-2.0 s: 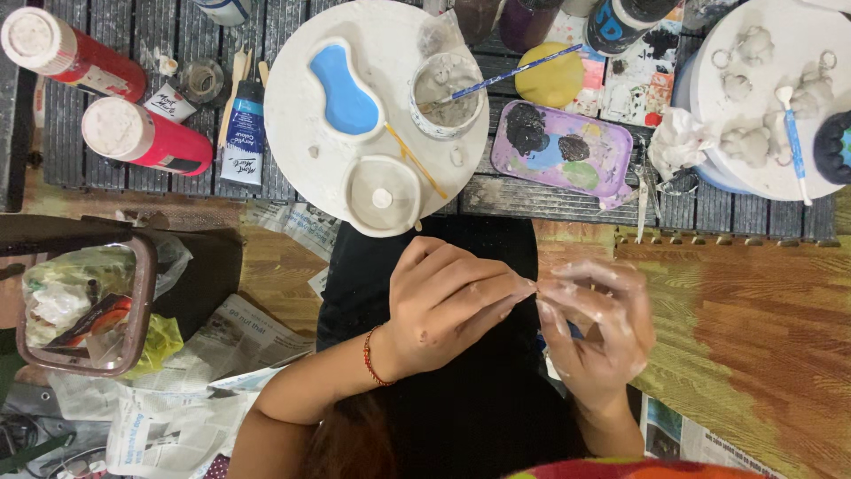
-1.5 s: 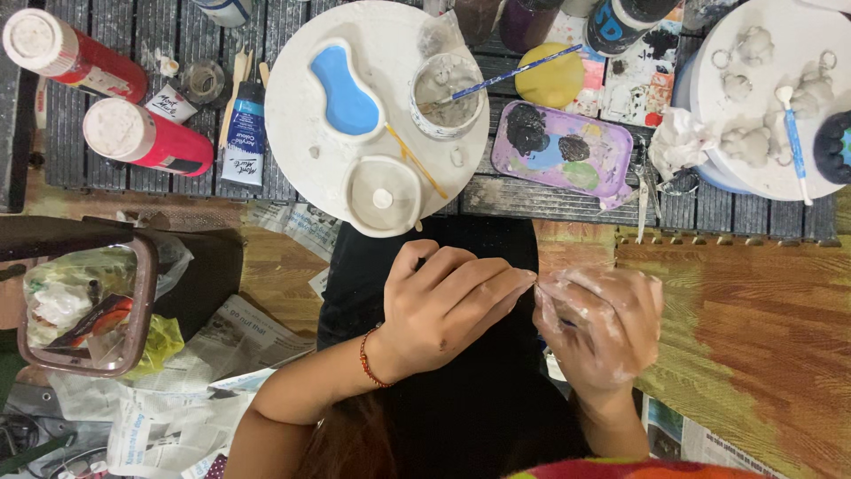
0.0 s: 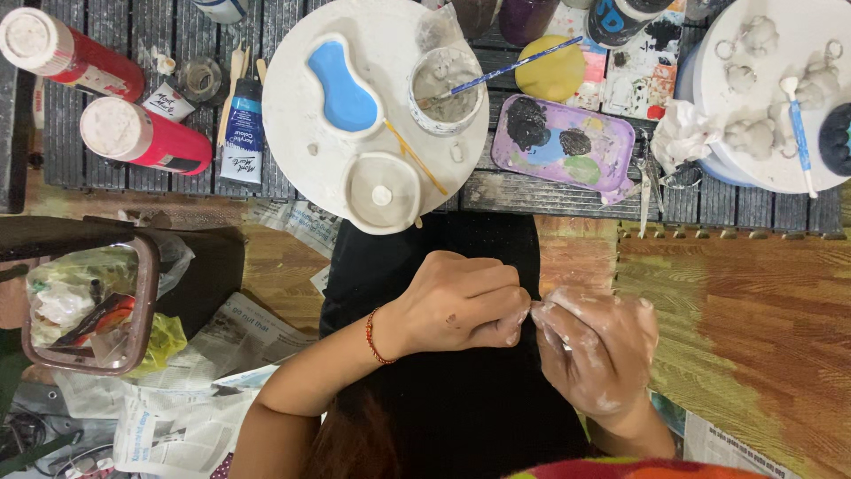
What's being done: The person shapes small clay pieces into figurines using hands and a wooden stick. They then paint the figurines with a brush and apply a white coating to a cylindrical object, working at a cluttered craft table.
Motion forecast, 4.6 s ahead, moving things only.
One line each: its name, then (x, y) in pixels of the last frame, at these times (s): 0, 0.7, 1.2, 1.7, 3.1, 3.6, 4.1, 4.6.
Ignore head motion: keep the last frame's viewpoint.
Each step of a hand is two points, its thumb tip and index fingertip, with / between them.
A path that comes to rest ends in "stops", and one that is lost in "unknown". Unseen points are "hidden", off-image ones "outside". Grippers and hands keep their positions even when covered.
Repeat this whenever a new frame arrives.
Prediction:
small metal eye screw with ring: (531, 306) (533, 303) (533, 307) (533, 311) (541, 304) (525, 276) hidden hidden
left hand: (523, 314)/(518, 302) (529, 322)/(520, 304) (526, 323)/(537, 303) (524, 315)/(517, 310) (526, 310)/(530, 292) (509, 276)/(506, 273) (391, 1)/outside outside
right hand: (541, 305)/(544, 306) (537, 302)/(546, 303) (545, 310)/(556, 307) (538, 311)/(543, 308) (543, 298)/(555, 309) (531, 275)/(548, 284) outside outside

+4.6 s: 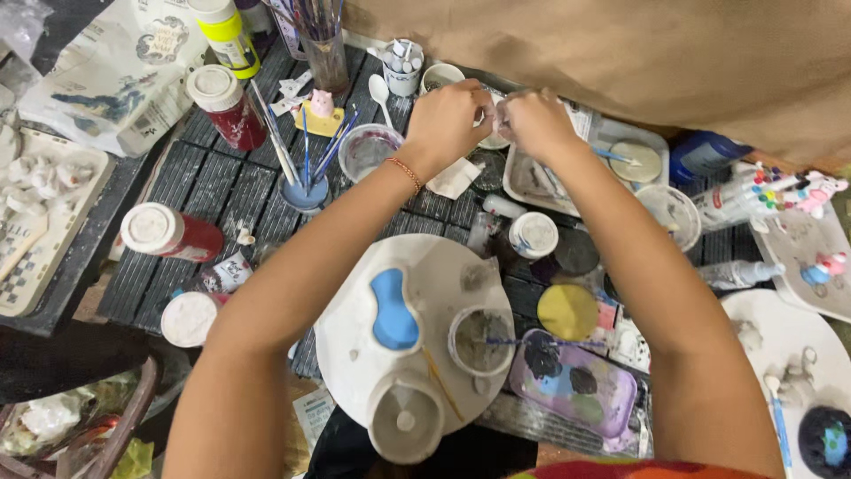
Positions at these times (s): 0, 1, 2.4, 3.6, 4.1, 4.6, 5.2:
left hand: (485, 123)/(479, 119) (502, 153)/(499, 136) outside outside outside outside outside
right hand: (507, 132)/(506, 122) (549, 157)/(547, 150) outside outside outside outside outside

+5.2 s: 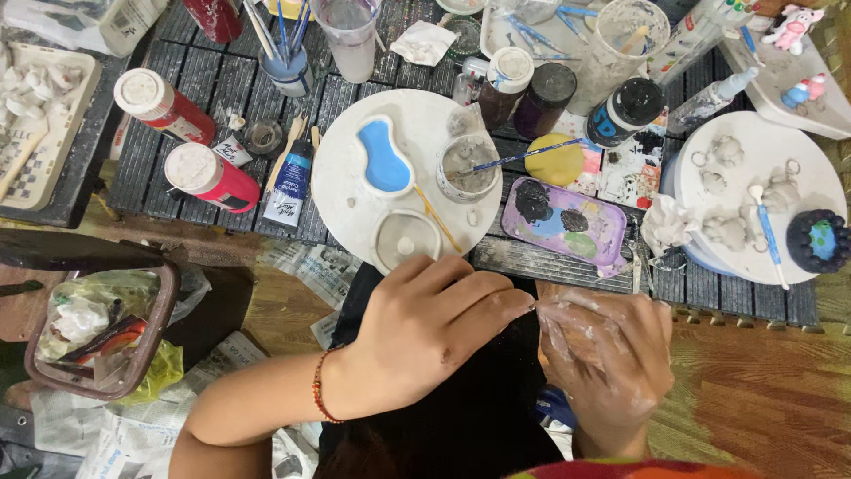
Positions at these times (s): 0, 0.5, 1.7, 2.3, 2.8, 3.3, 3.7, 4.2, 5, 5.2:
small metal eye screw with ring: (535, 305) hidden (538, 311) (529, 320) (527, 310) (523, 306) (500, 318) (493, 318) (498, 324) (501, 325)
left hand: (490, 328)/(519, 293) (499, 338)/(526, 306) (492, 332)/(526, 301) (516, 330)/(523, 310) (512, 316)/(518, 300) (498, 308)/(502, 296) (487, 328)/(490, 308) (475, 321)/(478, 307) (487, 341)/(489, 305) (487, 334)/(484, 309)
right hand: (538, 318)/(554, 301) (546, 316)/(558, 306) (541, 323)/(555, 314) (537, 328)/(551, 314) (532, 316)/(552, 303) (540, 318)/(566, 303) (496, 337)/(503, 303) (507, 317)/(510, 312) (509, 334)/(511, 326) (506, 330)/(507, 321)

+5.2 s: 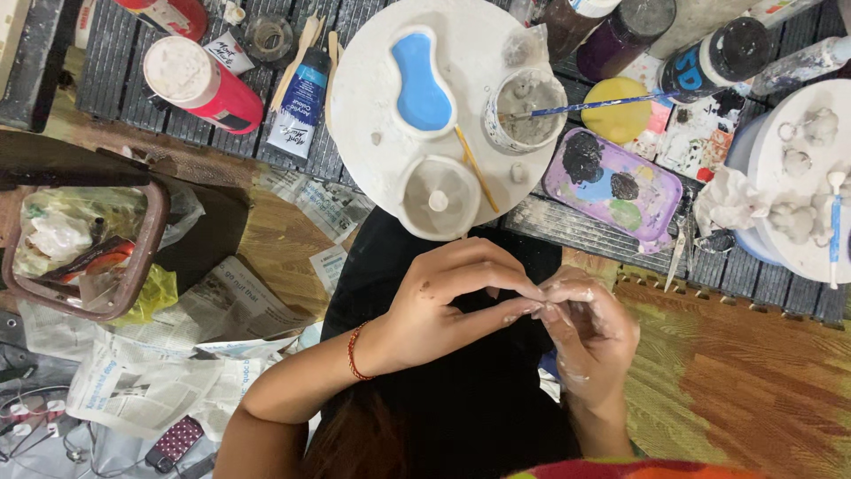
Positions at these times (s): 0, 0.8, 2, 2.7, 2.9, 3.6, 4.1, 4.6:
small metal eye screw with ring: (543, 303) (520, 253) hidden (558, 257) (554, 258) (540, 258) hidden hidden
small pale clay piece: (519, 173) (519, 173) hidden (538, 235) (537, 237) (528, 249) (454, 209) (454, 209)
thin yellow paintbrush: (476, 169) (476, 169) (476, 169) (476, 169) (476, 169) (476, 169) (476, 169) (469, 152)
left hand: (528, 316)/(533, 291) (480, 251)/(461, 207) (500, 172)/(495, 168) (515, 248)/(535, 221) (514, 245)/(537, 226) (511, 257)/(535, 245) (442, 218)/(457, 195) (445, 218)/(456, 202)
right hand: (541, 303)/(545, 294) (528, 254)/(527, 247) (556, 239)/(555, 237) (562, 264)/(564, 256) (556, 265)/(561, 257) (548, 262)/(556, 255) (494, 181)/(499, 166) (481, 189)/(490, 178)

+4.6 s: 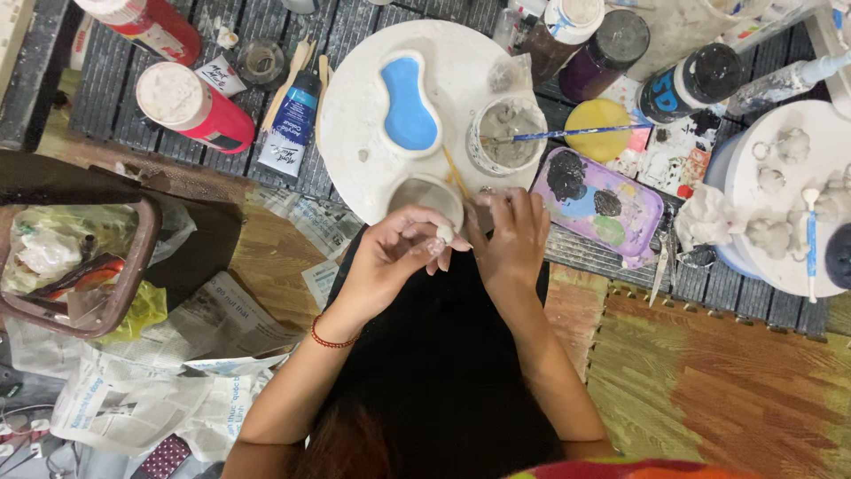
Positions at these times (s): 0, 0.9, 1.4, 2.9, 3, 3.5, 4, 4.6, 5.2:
small pale clay piece: (444, 234) outside outside (460, 326) (456, 323) (462, 318) (480, 252) hidden hidden
thin yellow paintbrush: (459, 180) outside hidden outside outside outside (607, 429) (539, 323) (526, 304)
left hand: (435, 241)/(446, 225) outside outside (469, 327)/(464, 297) (467, 323)/(461, 297) (467, 313)/(466, 288) (477, 256)/(482, 238) (506, 292)/(511, 286) (510, 293)/(510, 287)
right hand: (470, 211)/(480, 200) outside outside (627, 356)/(659, 334) (620, 354)/(654, 333) (611, 338)/(640, 327) (574, 286)/(587, 274) (549, 296)/(541, 285) (500, 316)/(507, 308)

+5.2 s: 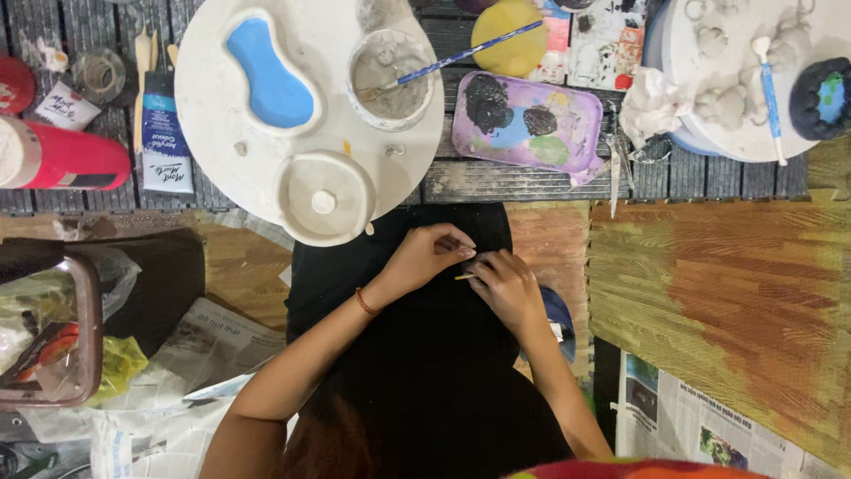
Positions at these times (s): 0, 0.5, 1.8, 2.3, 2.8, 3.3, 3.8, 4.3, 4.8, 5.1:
thin yellow paintbrush: (468, 275) (471, 275) (556, 151) (564, 173) (554, 145) (534, 145) (541, 151) (618, 172) (572, 163) (558, 160)
left hand: (470, 253)/(470, 246) (495, 236)/(501, 228) (527, 148)/(533, 105) (527, 157)/(531, 122) (508, 139)/(513, 102) (505, 145)/(515, 109) (502, 152)/(512, 122) (507, 151)/(518, 126) (506, 155)/(510, 138) (508, 148)/(509, 134)
right hand: (470, 278)/(474, 268) (471, 279)/(473, 269) (537, 160)/(549, 130) (551, 162)/(550, 145) (544, 152)/(547, 133) (529, 153)/(533, 128) (533, 159)/(535, 138) (607, 158)/(588, 140) (567, 159)/(580, 163) (552, 166)/(559, 158)

